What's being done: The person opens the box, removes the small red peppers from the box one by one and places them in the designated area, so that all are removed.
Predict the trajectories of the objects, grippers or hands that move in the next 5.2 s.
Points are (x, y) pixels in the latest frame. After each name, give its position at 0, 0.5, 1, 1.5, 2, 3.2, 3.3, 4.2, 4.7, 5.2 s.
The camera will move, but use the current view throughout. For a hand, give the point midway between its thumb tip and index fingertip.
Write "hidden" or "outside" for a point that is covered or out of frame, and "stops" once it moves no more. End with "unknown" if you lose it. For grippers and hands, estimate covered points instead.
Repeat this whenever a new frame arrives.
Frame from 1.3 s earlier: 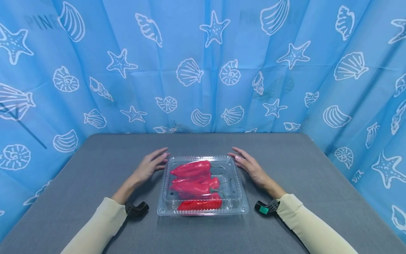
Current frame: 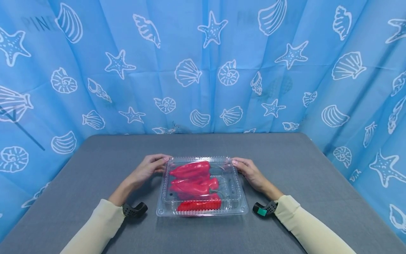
clear plastic clamshell box: (202, 186) (202, 186) (199, 180) (195, 170) (194, 170) (194, 169) (194, 169) (192, 167) (191, 167) (196, 165)
small red pepper: (192, 188) (191, 188) (190, 181) (186, 172) (186, 171) (186, 170) (186, 170) (184, 168) (184, 167) (190, 165)
small red pepper: (192, 169) (192, 168) (191, 164) (186, 156) (186, 155) (186, 155) (186, 155) (184, 153) (184, 153) (189, 151)
small red pepper: (200, 204) (200, 204) (198, 198) (194, 187) (194, 186) (195, 185) (195, 186) (194, 183) (194, 182) (198, 180)
left hand: (173, 159) (173, 159) (175, 159) (170, 152) (169, 151) (170, 152) (169, 152) (168, 153) (167, 153) (174, 154)
right hand: (234, 163) (234, 163) (234, 159) (231, 156) (219, 175) (220, 176) (220, 176) (222, 175) (223, 171) (225, 164)

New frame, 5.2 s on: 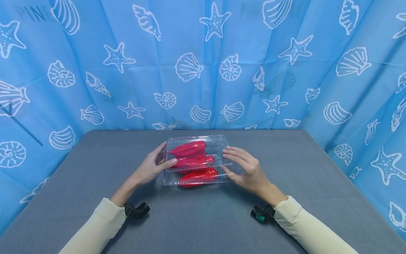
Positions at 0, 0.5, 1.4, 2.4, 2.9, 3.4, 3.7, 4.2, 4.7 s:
clear plastic clamshell box: (197, 162) (198, 161) (202, 159) (201, 159) (202, 158) (202, 159) (202, 160) (201, 169) (201, 170)
small red pepper: (191, 162) (192, 162) (195, 160) (195, 160) (195, 160) (195, 161) (195, 162) (194, 173) (192, 178)
small red pepper: (190, 148) (190, 149) (194, 146) (194, 146) (195, 146) (195, 147) (193, 148) (193, 156) (191, 161)
small red pepper: (199, 177) (199, 178) (202, 175) (201, 176) (199, 175) (199, 177) (199, 178) (200, 187) (199, 194)
left hand: (174, 150) (176, 149) (190, 161) (187, 160) (186, 159) (181, 154) (180, 152) (175, 145) (171, 139)
right hand: (227, 162) (226, 163) (228, 160) (229, 159) (229, 159) (229, 158) (230, 157) (235, 149) (243, 141)

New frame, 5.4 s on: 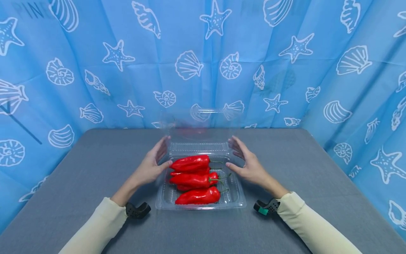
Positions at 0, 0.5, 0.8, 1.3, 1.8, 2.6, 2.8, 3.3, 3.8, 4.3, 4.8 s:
left hand: (174, 149) (175, 153) (175, 154) (175, 156) (175, 157) (176, 157) (176, 157) (175, 156) (176, 152) (197, 173) (199, 182)

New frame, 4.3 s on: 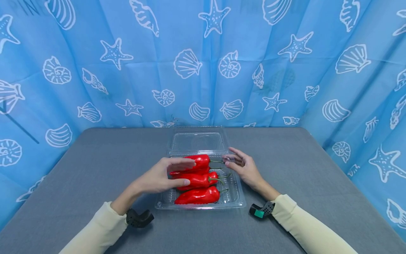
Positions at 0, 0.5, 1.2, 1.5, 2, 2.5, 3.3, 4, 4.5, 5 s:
small red pepper: (193, 180) (193, 180) (192, 168) (172, 152) (152, 144) (149, 154) (146, 152) (155, 154) stops
left hand: (196, 173) (198, 182) (194, 166) (178, 149) (156, 139) (151, 149) (149, 152) (154, 153) (157, 144) (191, 161)

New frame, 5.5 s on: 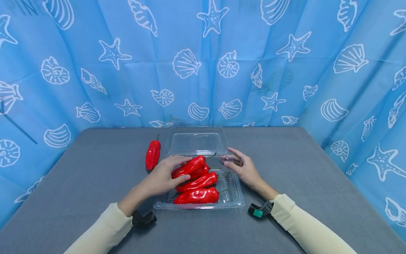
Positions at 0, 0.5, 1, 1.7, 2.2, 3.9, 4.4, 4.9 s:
small red pepper: (190, 166) (191, 167) (192, 169) (161, 137) (136, 137) (139, 148) (142, 150) (142, 151)
left hand: (194, 169) (194, 170) (196, 172) (164, 138) (138, 139) (141, 150) (144, 151) (145, 152)

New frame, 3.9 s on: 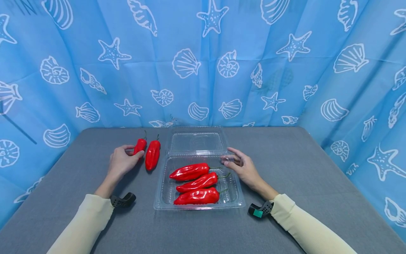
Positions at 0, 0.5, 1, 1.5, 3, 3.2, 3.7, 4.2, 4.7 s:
left hand: (141, 150) (144, 151) (144, 152) (144, 152) (203, 185) (205, 189) (206, 196) (207, 200) (208, 202)

